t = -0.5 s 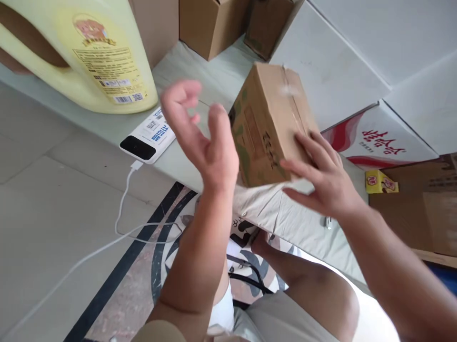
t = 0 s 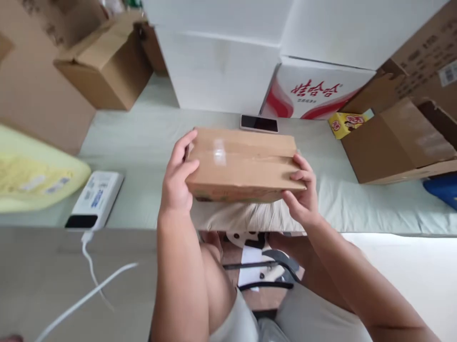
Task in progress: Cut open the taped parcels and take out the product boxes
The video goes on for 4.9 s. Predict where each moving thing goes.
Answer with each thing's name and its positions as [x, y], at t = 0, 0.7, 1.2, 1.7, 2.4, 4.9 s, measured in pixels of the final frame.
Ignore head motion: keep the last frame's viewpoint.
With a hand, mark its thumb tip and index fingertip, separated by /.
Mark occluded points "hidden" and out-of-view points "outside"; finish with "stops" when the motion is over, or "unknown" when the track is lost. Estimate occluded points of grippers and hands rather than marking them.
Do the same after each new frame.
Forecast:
brown taped parcel with green print: [243, 165] [275, 174] [288, 176] [306, 182] [301, 180] [296, 187]
white utility knife: [303, 182] [303, 182] [320, 191] [381, 224] [357, 209] [331, 166]
left hand: [199, 161]/[196, 138] [248, 175]/[240, 142] [248, 177]/[240, 151] [257, 186]/[246, 160] [255, 185]/[245, 160] [246, 166]/[229, 176]
right hand: [282, 196]/[287, 185] [314, 183]/[311, 176] [333, 174]/[325, 169] [403, 245]/[370, 238] [335, 212]/[337, 213] [345, 181]/[337, 181]

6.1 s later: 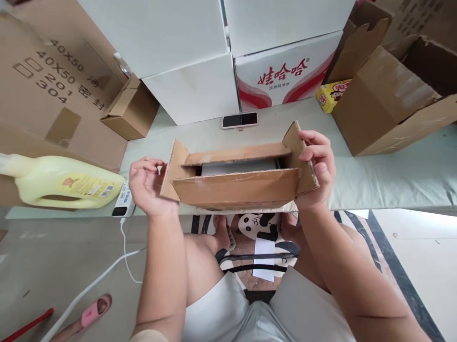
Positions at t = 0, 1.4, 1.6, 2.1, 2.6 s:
brown taped parcel with green print: [237, 176] [254, 178] [245, 180] [236, 183] [247, 176]
light blue and white product box: [237, 168] hidden hidden [241, 170] [224, 167]
left hand: [142, 163]/[150, 175] [274, 182]/[264, 178] [257, 177]/[254, 180] [210, 170]/[221, 174] [188, 175]/[186, 178]
right hand: [320, 163]/[290, 161] [297, 175]/[298, 154] [295, 162]/[296, 158] [287, 168]/[292, 167] [318, 153]/[313, 149]

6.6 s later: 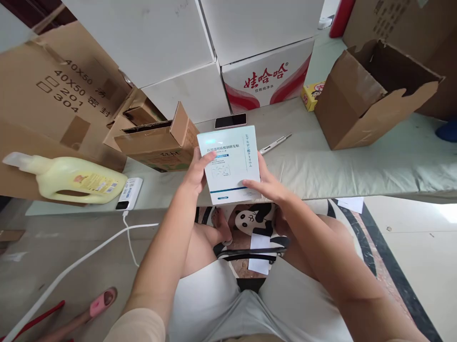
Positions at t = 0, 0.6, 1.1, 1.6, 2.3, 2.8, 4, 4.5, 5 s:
light blue and white product box: [230, 164] [228, 32] [265, 147] [353, 170] [336, 164] [266, 147] [260, 144] stops
open empty brown carton: [368, 95] [368, 95] [368, 95] [368, 95] [368, 95] [368, 95] [368, 95] [357, 81] [313, 52]
left hand: [218, 156]/[212, 146] [191, 118]/[178, 82] [239, 164]/[237, 152] [249, 195]/[250, 192] [246, 192]/[248, 191] [245, 175]/[246, 179] [224, 151]/[218, 160] stops
right hand: [242, 180]/[251, 149] [236, 103]/[235, 99] [282, 153]/[283, 144] [398, 182]/[397, 180] [396, 175]/[398, 174] [316, 135]/[303, 148] [344, 144]/[366, 140] [346, 111]/[373, 105] [305, 90]/[307, 89]

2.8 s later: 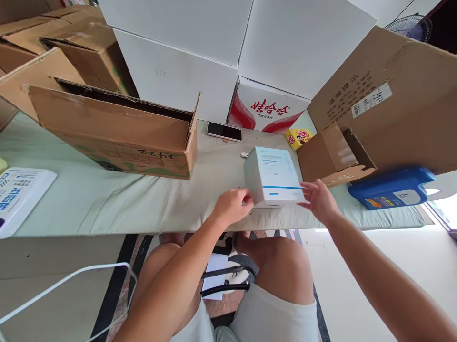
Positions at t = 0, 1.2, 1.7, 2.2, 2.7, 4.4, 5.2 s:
brown taped parcel with green print: [118, 131] [118, 131] [118, 131] [118, 131] [118, 131] [143, 129] [306, 195]
open empty brown carton: [333, 157] [333, 157] [330, 146] [309, 113] hidden hidden hidden
left hand: [249, 199]/[248, 204] [235, 169]/[227, 178] [233, 171]/[225, 179] [230, 167]/[224, 175] [221, 172]/[214, 182] [185, 173]/[173, 187] [142, 171]/[131, 196]
right hand: [312, 177]/[295, 183] [321, 188]/[330, 187] [320, 163]/[333, 165] [295, 135]/[295, 135] [280, 194]/[281, 171] [188, 114]/[194, 125] [367, 240]/[364, 229]

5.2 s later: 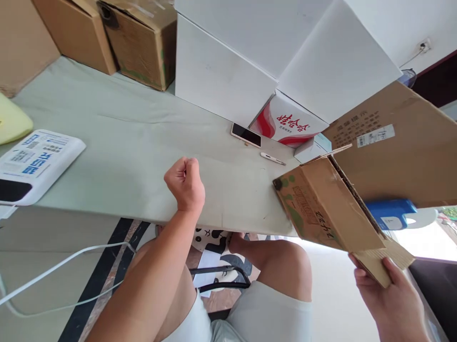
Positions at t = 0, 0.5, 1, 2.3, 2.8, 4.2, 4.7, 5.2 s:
brown taped parcel with green print: [330, 207] [332, 175] hidden hidden hidden [334, 169] stops
brown taped parcel with a hole in its end: [141, 42] [141, 42] [141, 42] [126, 46] [141, 53] [144, 121] stops
left hand: [195, 159]/[181, 182] [226, 165]/[215, 177] [225, 159]/[214, 171] [153, 159]/[149, 169] [141, 156]/[138, 166] [191, 176]/[193, 190] [199, 178]/[202, 191] [203, 179]/[204, 191]
right hand: [371, 252]/[369, 243] [369, 205]/[361, 197] unknown

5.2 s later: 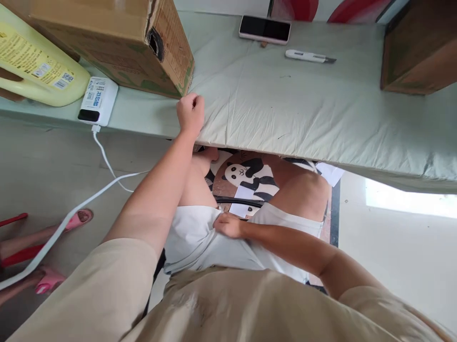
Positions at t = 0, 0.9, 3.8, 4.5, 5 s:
brown taped parcel with a hole in its end: [118, 40] [124, 38] [223, 85] [251, 92] [255, 95]
white utility knife: [310, 57] [310, 57] [355, 41] [322, 117] hidden
left hand: [196, 98]/[193, 107] outside [164, 56]/[169, 40] [184, 57]/[188, 51] [185, 62]/[183, 46]
right hand: [213, 224]/[219, 232] [232, 115]/[238, 130] [337, 2]/[342, 5] [226, 12]/[212, 26] unknown

